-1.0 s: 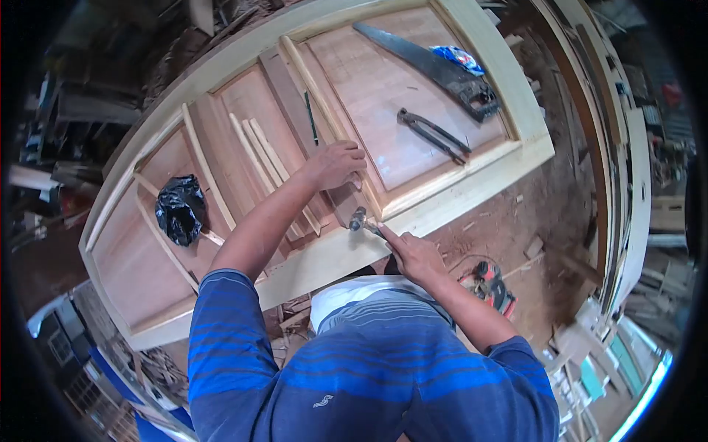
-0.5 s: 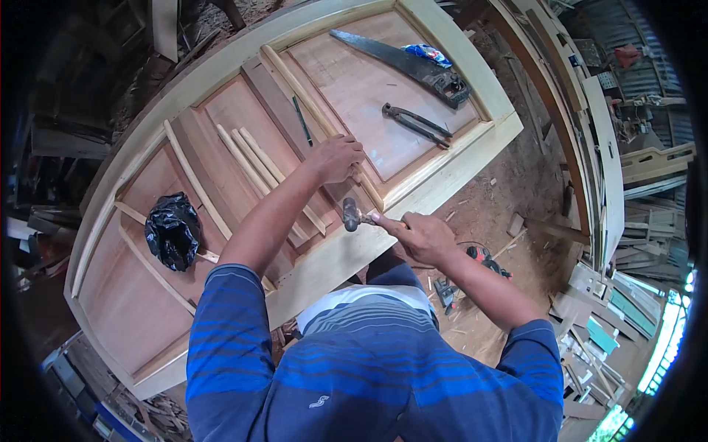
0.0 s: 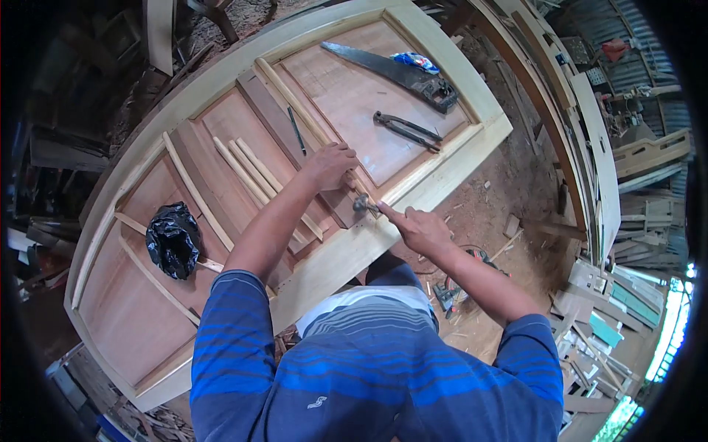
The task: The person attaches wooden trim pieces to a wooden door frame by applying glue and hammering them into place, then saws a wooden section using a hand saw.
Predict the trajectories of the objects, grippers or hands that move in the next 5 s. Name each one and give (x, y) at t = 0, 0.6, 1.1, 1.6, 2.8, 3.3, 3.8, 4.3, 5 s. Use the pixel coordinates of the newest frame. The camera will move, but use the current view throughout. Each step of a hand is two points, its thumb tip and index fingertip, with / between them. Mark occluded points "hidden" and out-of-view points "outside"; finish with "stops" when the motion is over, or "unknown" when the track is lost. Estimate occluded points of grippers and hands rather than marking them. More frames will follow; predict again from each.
hammer: (374, 209) (436, 209) (434, 177) (433, 161) (421, 166) (380, 163) (374, 168) stops
bunch of short wooden trim strips: (253, 175) (253, 175) (253, 175) (253, 175) (253, 175) (253, 175) (253, 175) (252, 189) (341, 120)
left hand: (348, 181)/(349, 169) (370, 210)/(374, 202) (364, 204)/(367, 192) (365, 205)/(362, 179) (353, 214)/(349, 190) (294, 244)/(288, 252) (271, 187)/(238, 184) (229, 235)/(210, 229) (186, 278)/(184, 280)
right hand: (402, 228)/(380, 206) (444, 225)/(442, 203) (443, 193)/(438, 173) (445, 176)/(441, 158) (426, 189)/(431, 168) (395, 180)/(389, 161) (326, 191)/(322, 169) (252, 203)/(257, 179) (345, 133)/(351, 116)

